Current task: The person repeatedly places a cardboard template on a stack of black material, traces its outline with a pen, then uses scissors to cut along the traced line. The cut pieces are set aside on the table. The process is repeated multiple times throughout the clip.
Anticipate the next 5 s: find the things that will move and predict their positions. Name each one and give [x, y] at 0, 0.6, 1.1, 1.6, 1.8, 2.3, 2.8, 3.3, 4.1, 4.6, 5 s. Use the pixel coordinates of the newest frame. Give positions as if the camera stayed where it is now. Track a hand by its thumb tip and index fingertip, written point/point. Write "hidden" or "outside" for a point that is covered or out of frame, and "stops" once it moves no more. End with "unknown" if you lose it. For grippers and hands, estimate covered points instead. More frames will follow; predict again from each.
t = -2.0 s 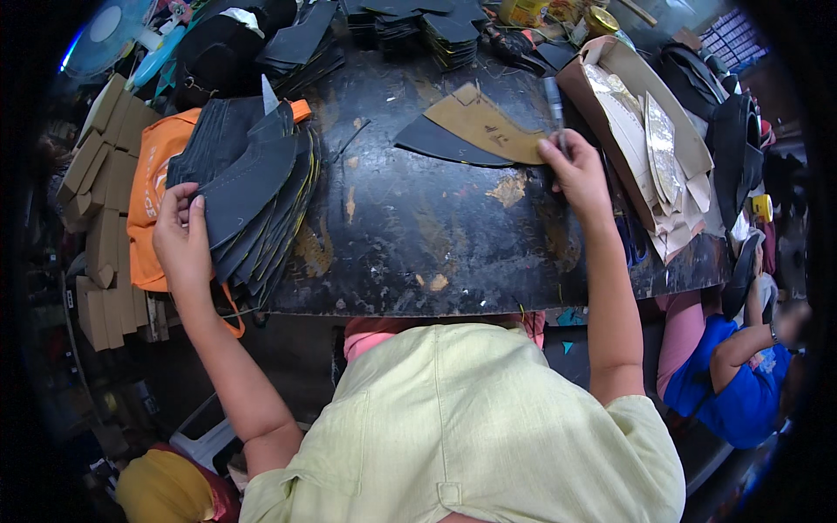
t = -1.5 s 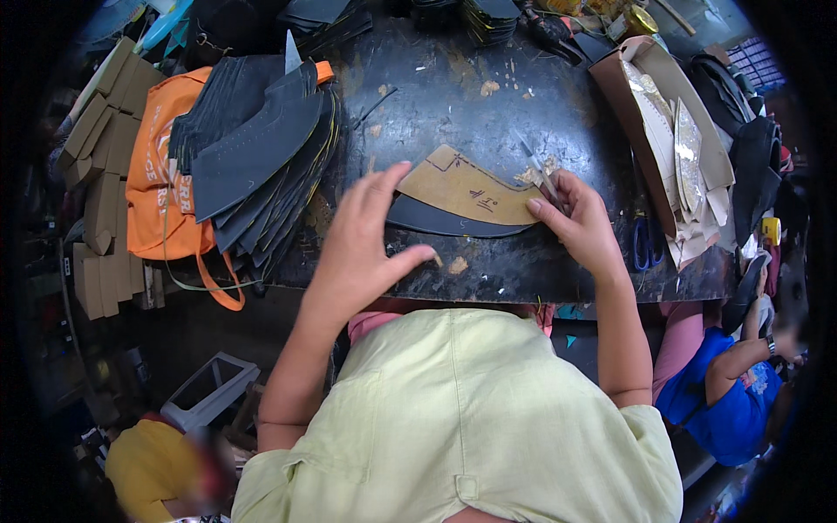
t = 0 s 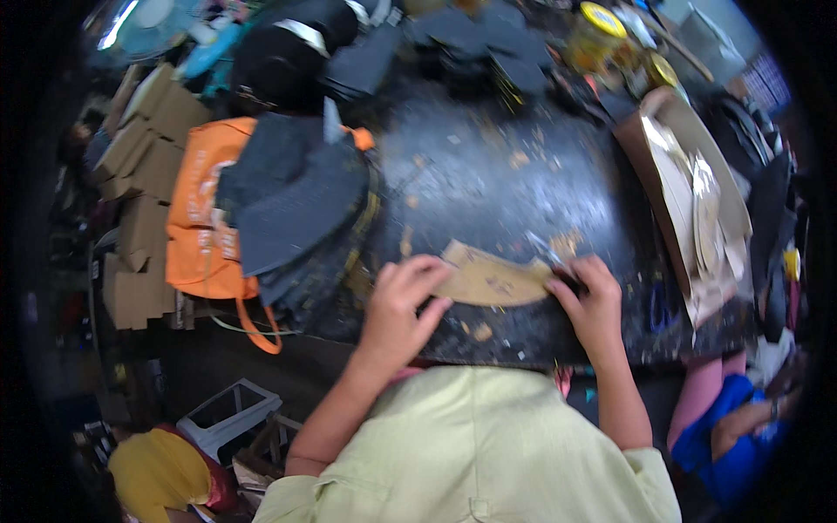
left hand: [441, 302]/[446, 272] [455, 291]/[460, 258] [451, 290]/[451, 257] [452, 291]/[455, 260] [453, 291]/[455, 260] [452, 292]/[451, 260] [453, 291]/[444, 253] [434, 294]/[434, 255] [438, 294]/[434, 257] [440, 293]/[436, 257] [451, 302]/[475, 277]
right hand: [552, 284]/[563, 269] [557, 302]/[569, 269] [555, 283]/[558, 251] [554, 278]/[563, 250] [556, 278]/[566, 252] [556, 281]/[568, 257] [554, 285]/[565, 260] [549, 284]/[558, 259] [551, 280]/[559, 256] stops

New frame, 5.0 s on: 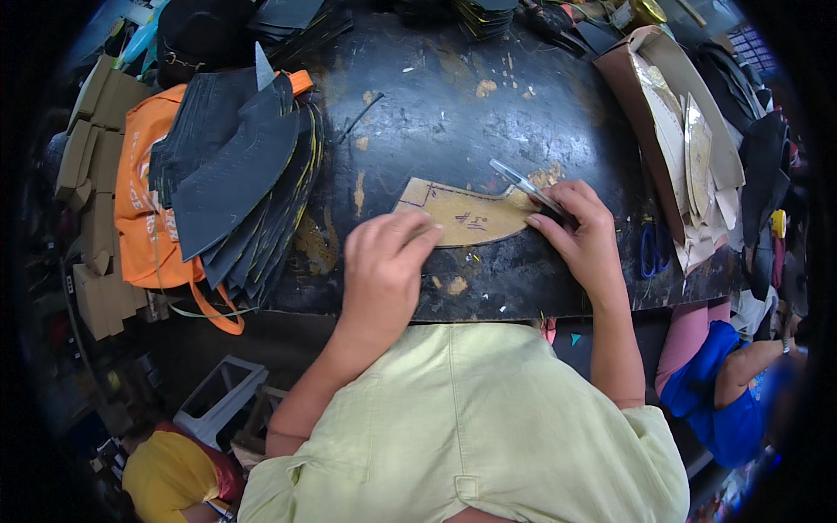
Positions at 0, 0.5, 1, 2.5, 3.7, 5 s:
tan cardboard template: [462, 217] [464, 214] [460, 214] [444, 212] [429, 212] [477, 233]
pen with gray cap: [528, 190] [626, 169] [584, 164] [537, 152] [499, 150] [521, 164]
left hand: [418, 254]/[443, 223] [490, 287]/[496, 228] [494, 286]/[495, 227] [500, 293]/[496, 225] [501, 294]/[496, 227] [456, 260]/[443, 193]
right hand: [534, 219]/[542, 194] [583, 173]/[563, 181] [531, 176]/[537, 178] [490, 173]/[494, 173] [450, 168]/[455, 163] [512, 192]/[515, 161]

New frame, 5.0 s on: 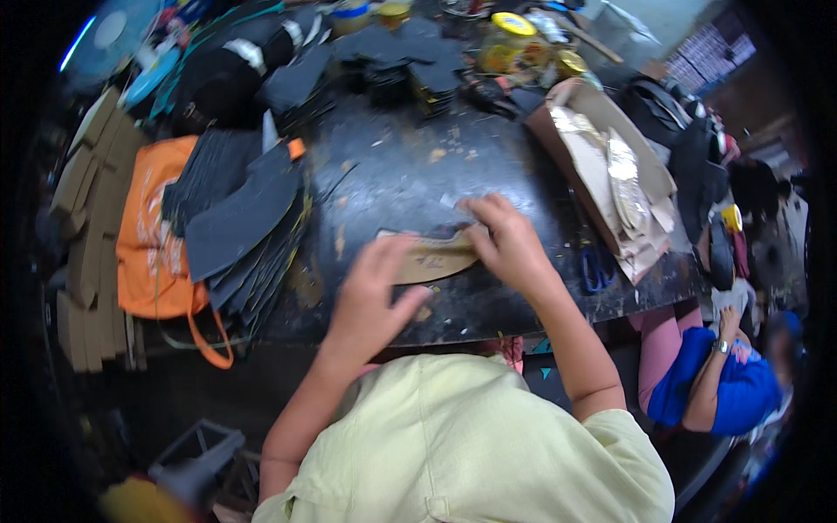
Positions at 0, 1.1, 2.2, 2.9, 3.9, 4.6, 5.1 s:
tan cardboard template: [433, 259] [626, 182] stops
curved black material piece: hidden [340, 201] [236, 201] [237, 209] stops
pen with gray cap: [467, 212] [687, 196] [511, 160] [514, 162] stops
left hand: [420, 294]/[406, 237] [309, 243]/[269, 186] [203, 233]/[165, 200] unknown
right hand: [462, 235]/[462, 210] [667, 201]/[688, 197] [524, 180]/[518, 167] [521, 181]/[519, 170] [518, 184]/[517, 172] stops

